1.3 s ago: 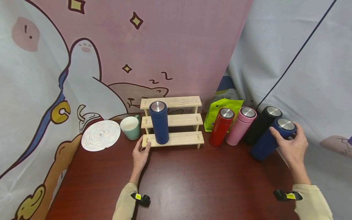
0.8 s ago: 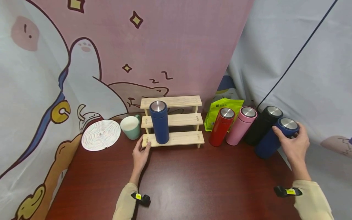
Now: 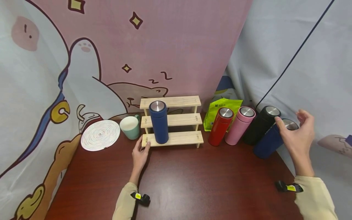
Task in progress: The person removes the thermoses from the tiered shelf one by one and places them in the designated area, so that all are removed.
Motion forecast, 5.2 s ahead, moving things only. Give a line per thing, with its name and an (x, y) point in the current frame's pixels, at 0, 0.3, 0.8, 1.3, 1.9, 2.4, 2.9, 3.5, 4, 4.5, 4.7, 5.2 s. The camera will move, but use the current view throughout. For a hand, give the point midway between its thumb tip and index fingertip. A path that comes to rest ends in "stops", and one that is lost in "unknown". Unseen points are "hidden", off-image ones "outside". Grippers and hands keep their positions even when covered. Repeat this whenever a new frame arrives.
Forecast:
blue thermos with silver lid: (159, 123) (159, 123) (159, 123) (159, 123) (159, 123) (159, 123) (160, 123) (172, 124) (184, 125) (195, 127) (200, 128) (213, 132)
right hand: (293, 114) (276, 104) (246, 99) (219, 97) (189, 99) (168, 106) (161, 110) (175, 113) (188, 114) (199, 115) (205, 116) (221, 120)

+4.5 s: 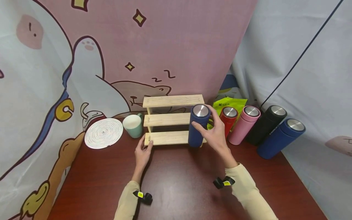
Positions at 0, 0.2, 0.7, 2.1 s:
blue thermos with silver lid: (198, 126) (203, 128) (217, 131) (248, 143)
right hand: (203, 114) (209, 116) (224, 119) (259, 131)

